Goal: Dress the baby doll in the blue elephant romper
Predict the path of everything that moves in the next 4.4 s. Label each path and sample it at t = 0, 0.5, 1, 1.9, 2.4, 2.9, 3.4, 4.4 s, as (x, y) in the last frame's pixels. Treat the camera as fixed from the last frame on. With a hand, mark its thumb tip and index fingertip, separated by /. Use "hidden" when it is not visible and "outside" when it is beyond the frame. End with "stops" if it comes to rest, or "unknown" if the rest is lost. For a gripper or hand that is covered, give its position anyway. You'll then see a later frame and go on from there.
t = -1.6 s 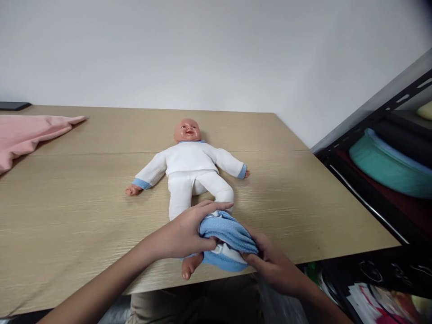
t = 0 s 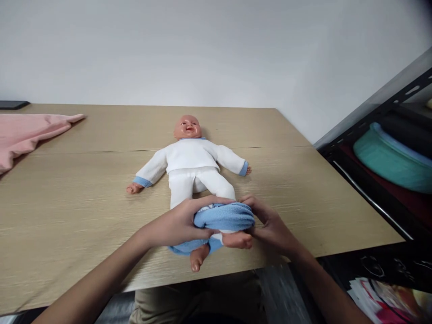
blue elephant romper: (221, 221) (223, 220) (219, 219) (217, 218) (218, 218) (213, 218) (208, 215) (201, 207)
left hand: (216, 233)/(236, 204) (229, 237)/(225, 200) (188, 235)/(185, 236) (192, 232)/(186, 231) (196, 236)/(189, 240) (189, 223)/(185, 224) (176, 209)/(177, 207) (177, 174)/(175, 178)
right hand: (237, 226)/(238, 213) (246, 215)/(240, 210) (228, 184)/(231, 190) (225, 196)/(227, 194) (219, 192)/(217, 191) (217, 191)/(218, 188) (217, 181)/(218, 180) (212, 172)/(217, 174)

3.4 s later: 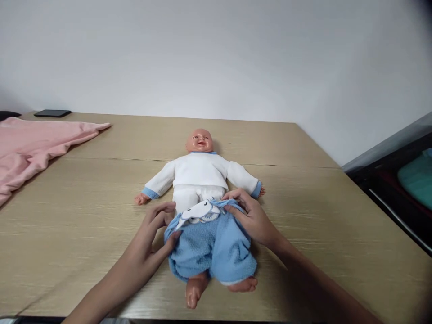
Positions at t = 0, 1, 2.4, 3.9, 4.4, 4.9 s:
blue elephant romper: (211, 243) (205, 230) (205, 231) (205, 222) (210, 219) (210, 220)
left hand: (178, 231)/(179, 228) (183, 191)/(181, 194) (176, 201)/(181, 197) (181, 198)/(182, 196) (184, 186)/(189, 188) (178, 187)/(187, 183)
right hand: (224, 203)/(226, 201) (220, 191)/(225, 193) (232, 200)/(230, 205) (235, 201)/(234, 200) (237, 187)/(223, 189) unknown

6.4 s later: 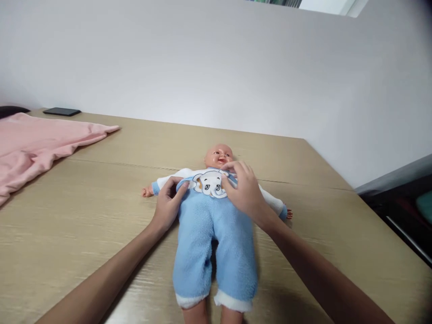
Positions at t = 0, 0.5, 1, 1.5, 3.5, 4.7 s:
baby doll in white top: (215, 200) (217, 202) (216, 200) (217, 202) (223, 201) (223, 209)
blue elephant romper: (215, 232) (215, 235) (213, 233) (213, 235) (228, 233) (225, 239)
left hand: (188, 183)/(187, 187) (186, 186)/(186, 188) (188, 200)/(188, 200) (176, 180)/(174, 183) (191, 192)/(189, 182) (258, 194)/(255, 190)
right hand: (224, 175)/(222, 172) (177, 184)/(165, 181) (193, 171)/(176, 169) (197, 181)/(188, 181) (216, 170)/(218, 171) (281, 213)/(278, 197)

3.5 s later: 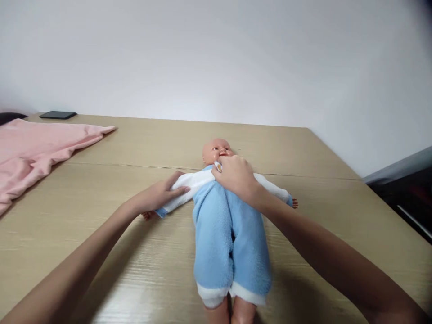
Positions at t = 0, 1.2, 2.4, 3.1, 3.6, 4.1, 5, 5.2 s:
baby doll in white top: (224, 198) (224, 205) (226, 204) (224, 203) (224, 203) (225, 203) (231, 204) (231, 204)
blue elephant romper: (230, 230) (231, 237) (236, 235) (234, 235) (232, 233) (232, 233) (239, 236) (238, 236)
left hand: (190, 190)/(188, 180) (259, 189)/(256, 185) (260, 175)/(255, 172) (246, 169)/(243, 166) (236, 170)/(239, 165) (246, 174)/(245, 167) (202, 194)/(198, 203) (201, 190)/(195, 201)
right hand: (215, 167)/(217, 168) (284, 207)/(281, 191) (269, 179)/(263, 182) unknown

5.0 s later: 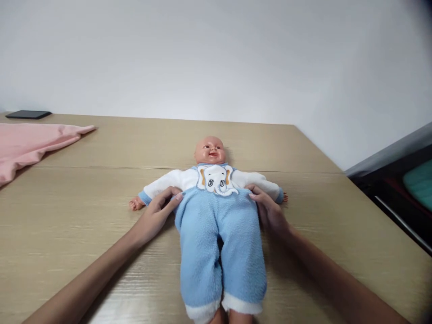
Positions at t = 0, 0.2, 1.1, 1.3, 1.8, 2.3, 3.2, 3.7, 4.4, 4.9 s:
baby doll in white top: (216, 202) (216, 202) (215, 201) (215, 202) (217, 202) (212, 196) (188, 191) (181, 191) (174, 192) (173, 191)
blue elephant romper: (220, 236) (219, 236) (220, 236) (220, 236) (220, 238) (214, 240) (182, 236) (174, 234) (163, 232) (161, 230)
left hand: (183, 194)/(180, 204) (182, 190)/(178, 202) (209, 198)/(209, 189) (249, 204)/(254, 178) (248, 176)/(239, 169) (191, 145)/(198, 142) (161, 160)/(164, 155) (154, 168)/(157, 164) (142, 169)/(145, 162) (144, 168)/(148, 160)
right hand: (248, 194)/(246, 196) (244, 191)/(246, 192) (265, 196)/(266, 181) (263, 199)/(266, 184) (256, 200)/(253, 189) (242, 208)/(238, 203) (236, 215)/(232, 208) (210, 203)/(210, 192) (211, 195)/(215, 197) (209, 192)/(213, 193)

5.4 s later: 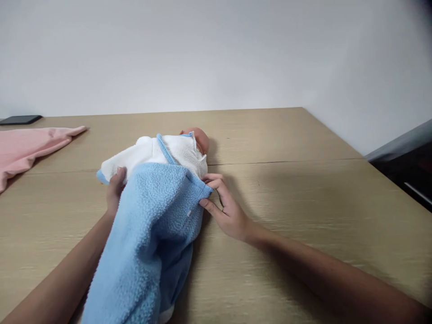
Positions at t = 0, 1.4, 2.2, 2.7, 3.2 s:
baby doll in white top: (166, 191) (164, 188) (167, 184) (177, 185) (205, 199)
blue elephant romper: (149, 236) (149, 229) (152, 231) (164, 230) (204, 242)
left hand: (121, 164)/(132, 161) (122, 165)/(125, 162) (122, 169)/(126, 170) (143, 170)/(150, 166) (210, 180)/(201, 164)
right hand: (201, 198)/(203, 195) (202, 191)/(215, 190) (219, 179)/(224, 196) (218, 178)/(212, 184) (242, 154)/(209, 171)

